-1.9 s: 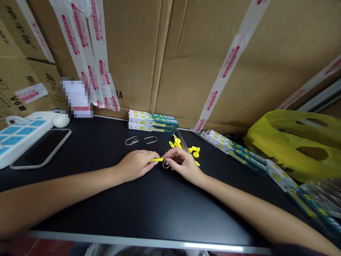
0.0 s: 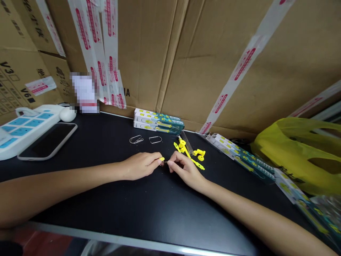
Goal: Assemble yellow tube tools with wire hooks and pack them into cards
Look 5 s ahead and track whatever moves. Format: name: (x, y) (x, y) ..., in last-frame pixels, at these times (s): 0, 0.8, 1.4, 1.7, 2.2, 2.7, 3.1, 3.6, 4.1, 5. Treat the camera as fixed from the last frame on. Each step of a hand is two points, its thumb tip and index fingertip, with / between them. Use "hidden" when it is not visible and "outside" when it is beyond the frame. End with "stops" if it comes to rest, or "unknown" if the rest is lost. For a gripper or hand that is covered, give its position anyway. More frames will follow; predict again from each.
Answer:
yellow plunger rod with spring: (161, 159) (160, 168) (160, 169) (160, 165) (160, 165) (160, 166) (160, 166) (160, 165) (160, 165) (162, 163)
metal wire hook: (165, 163) (163, 172) (163, 174) (164, 169) (165, 169) (165, 171) (165, 170) stops
left hand: (162, 160)/(161, 168) (161, 171)/(156, 173) (161, 172)/(156, 173) (165, 168)/(160, 171) (164, 168)/(160, 170) (164, 169)/(160, 170) (164, 169)/(159, 170) (165, 167)/(161, 171) (165, 166)/(161, 171) (168, 166)/(161, 172)
right hand: (169, 162)/(172, 168) (166, 166)/(170, 172) (166, 168)/(170, 176) (168, 163)/(172, 171) (168, 161)/(173, 170) (167, 163)/(171, 171) (167, 163)/(171, 171) (168, 165)/(173, 170) (168, 163)/(173, 170) (168, 164)/(174, 167)

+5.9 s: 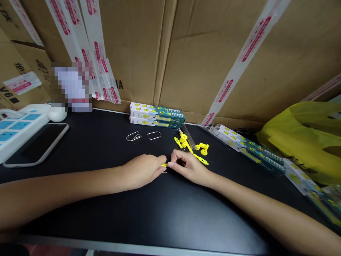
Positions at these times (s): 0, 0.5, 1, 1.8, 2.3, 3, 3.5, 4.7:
left hand: (164, 168)/(159, 171) (164, 168)/(159, 171) (164, 168)/(159, 171) (164, 170)/(160, 172) (168, 169)/(161, 174) (169, 165)/(167, 164) (169, 163)/(163, 167) (173, 171)/(165, 177)

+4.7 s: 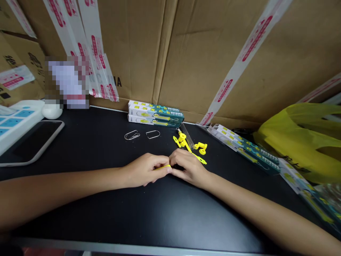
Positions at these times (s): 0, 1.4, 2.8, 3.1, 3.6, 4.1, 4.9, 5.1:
yellow plunger rod with spring: (166, 166) (161, 143) (148, 162) (143, 167) (145, 171) (146, 171) (145, 177) (143, 175)
metal wire hook: hidden hidden (129, 178) (120, 186) (122, 188) (123, 188) (121, 192) (139, 196)
flat yellow connector piece: (202, 161) (202, 161) (202, 161) (202, 161) hidden hidden (183, 154) (175, 152)
left hand: (172, 171)/(163, 177) (159, 136)/(167, 138) (168, 149)/(163, 151) (168, 156)/(160, 156) (169, 158)/(162, 159) (170, 156)/(162, 159) (168, 164)/(159, 162) (164, 163)/(160, 160)
right hand: (167, 172)/(171, 169) (171, 159)/(171, 158) (192, 139)/(191, 141) (192, 148)/(190, 149) (192, 154)/(188, 152) (193, 153)/(190, 152) (185, 158)/(186, 153) (176, 155)/(173, 148)

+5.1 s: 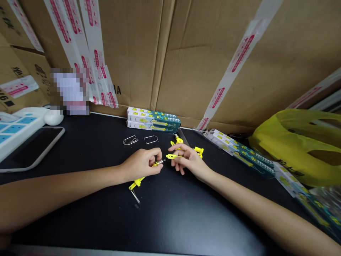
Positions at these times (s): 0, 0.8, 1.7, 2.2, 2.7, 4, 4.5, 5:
yellow plunger rod with spring: (141, 179) (141, 185) (147, 185) (147, 184) (148, 184) (147, 179) (146, 183) (139, 178)
metal wire hook: (136, 201) (141, 191) (148, 196) (148, 196) (149, 195) (145, 194) (143, 200) (129, 199)
flat yellow connector piece: (172, 156) (171, 163) (170, 164) (170, 166) (169, 164) (167, 163) stops
left hand: (162, 167)/(157, 164) (165, 168)/(153, 172) (164, 167)/(153, 173) (163, 167)/(152, 172) (164, 167)/(153, 171) (162, 160)/(159, 173) (165, 165)/(157, 177) (165, 164)/(155, 179)
right hand: (172, 159)/(170, 152) (167, 165)/(172, 166) (168, 166)/(173, 168) (168, 168)/(172, 171) (167, 166)/(173, 168) (168, 168)/(166, 167) (168, 168)/(171, 173) (170, 169)/(174, 175)

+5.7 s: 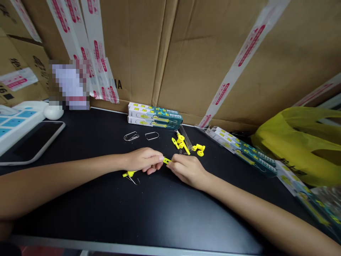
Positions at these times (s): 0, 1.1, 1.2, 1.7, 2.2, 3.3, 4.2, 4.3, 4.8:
yellow plunger rod with spring: (133, 172) (137, 172) (138, 171) (140, 171) (137, 173) (130, 182) (127, 184) (127, 184) (166, 170)
metal wire hook: (134, 181) (123, 187) (123, 188) (126, 192) (131, 193) (122, 198) (120, 196) (121, 197) (130, 191)
flat yellow connector piece: (167, 161) (170, 158) (171, 155) (170, 151) (167, 145) (173, 161) (180, 164) (180, 165) (188, 163)
clear plastic tube: (185, 137) (185, 137) (185, 137) (185, 130) (200, 138) (193, 158) (188, 163) stops
left hand: (166, 158)/(157, 170) (167, 161)/(163, 173) (167, 158)/(164, 170) (165, 155)/(162, 167) (162, 149)/(159, 160) (165, 163)/(163, 172) (162, 172)/(177, 163) (163, 173)/(177, 162) (168, 172)/(176, 155)
right hand: (170, 165)/(174, 171) (174, 157)/(171, 155) (176, 156)/(170, 153) (180, 133)/(188, 137) (194, 136)/(196, 139) (193, 163)/(187, 155) (197, 166)/(189, 158) (195, 169)/(188, 160) (195, 169)/(188, 161)

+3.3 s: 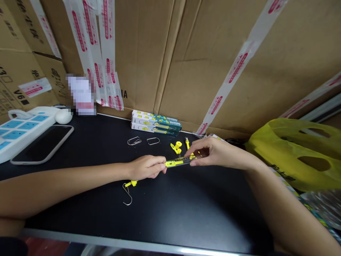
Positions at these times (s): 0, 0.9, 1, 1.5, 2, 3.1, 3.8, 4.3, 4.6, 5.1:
yellow plunger rod with spring: (134, 182) (132, 183) (132, 184) (167, 172) (158, 163) (167, 153) (175, 148) (174, 148) stops
metal wire hook: (127, 196) (126, 195) (126, 195) (134, 191) (140, 185) (148, 171) hidden hidden hidden hidden
flat yellow connector piece: (173, 164) (180, 166) (180, 167) (187, 165) (183, 147) (192, 136) (203, 127) stops
clear plastic tube: (191, 159) (187, 163) (186, 164) (188, 164) (182, 146) (191, 135) (201, 125) (193, 132) (185, 137) (183, 140)
left hand: (166, 165)/(165, 174) (164, 173)/(177, 166) (165, 174)/(177, 165) (170, 173)/(176, 159) (162, 164)/(169, 155) (165, 155)/(164, 147) (166, 160)/(164, 162) (164, 159)/(161, 163) stops
right hand: (191, 165)/(186, 159) (195, 168)/(188, 161) (193, 171)/(187, 163) (193, 171)/(187, 164) (195, 125)/(195, 132) (177, 142)/(170, 142) (186, 132)/(181, 135) (178, 143)/(175, 141) (172, 146)/(172, 147) (170, 149)/(172, 150)

